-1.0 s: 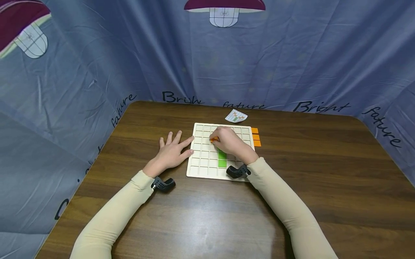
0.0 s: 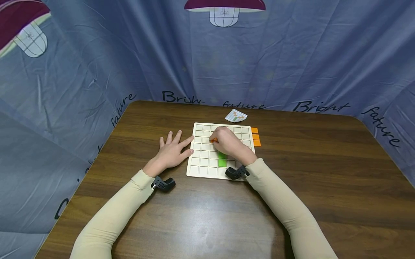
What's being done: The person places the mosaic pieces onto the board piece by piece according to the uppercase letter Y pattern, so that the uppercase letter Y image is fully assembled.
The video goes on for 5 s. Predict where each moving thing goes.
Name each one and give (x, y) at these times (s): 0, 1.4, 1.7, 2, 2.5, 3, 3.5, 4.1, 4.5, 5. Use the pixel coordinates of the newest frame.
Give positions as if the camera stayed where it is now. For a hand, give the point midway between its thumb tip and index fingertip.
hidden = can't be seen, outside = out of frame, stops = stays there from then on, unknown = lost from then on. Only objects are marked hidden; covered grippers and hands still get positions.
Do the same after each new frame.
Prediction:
right hand: (216, 141) (215, 142) (218, 138) (229, 138) (256, 140) (261, 143) stops

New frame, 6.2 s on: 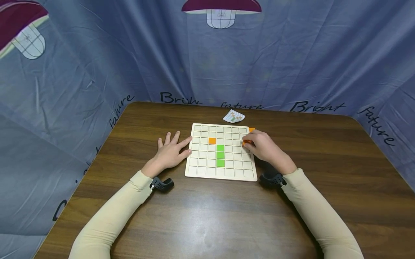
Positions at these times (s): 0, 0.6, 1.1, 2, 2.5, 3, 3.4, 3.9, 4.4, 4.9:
orange square mosaic tile: (246, 142) (230, 136) (217, 132) (205, 131) (204, 132) stops
right hand: (247, 143) (230, 139) (217, 135) (207, 135) stops

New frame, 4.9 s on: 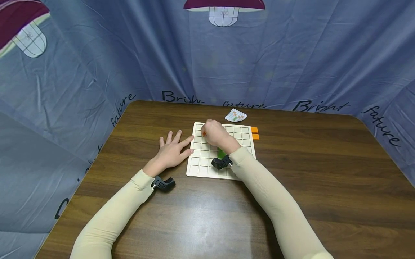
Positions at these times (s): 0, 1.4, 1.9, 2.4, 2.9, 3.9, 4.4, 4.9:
orange square mosaic tile: (255, 136) hidden hidden (256, 135) (256, 137) (257, 138) (253, 137) (241, 138)
right hand: (210, 135) (242, 130) (256, 131) (258, 136) (257, 137) (258, 138) (253, 139) (241, 139)

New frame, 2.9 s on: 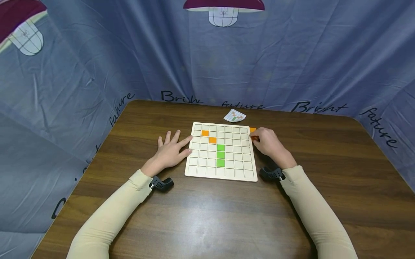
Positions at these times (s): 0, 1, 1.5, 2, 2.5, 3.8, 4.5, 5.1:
orange square mosaic tile: (255, 137) (256, 138) (252, 138) (240, 138) (230, 138) stops
right hand: (256, 138) (257, 138) (252, 139) (240, 140) (230, 140) stops

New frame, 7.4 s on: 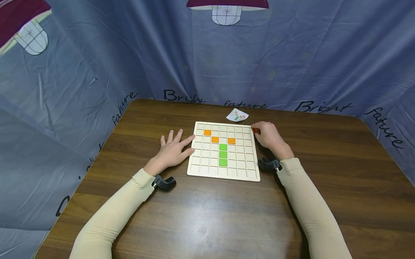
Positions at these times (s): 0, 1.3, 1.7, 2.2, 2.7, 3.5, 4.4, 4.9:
orange square mosaic tile: (256, 130) (256, 131) (257, 130) (252, 129) (247, 130) (241, 134) stops
right hand: (258, 129) (258, 131) (258, 130) (253, 129) (247, 131) (241, 135) stops

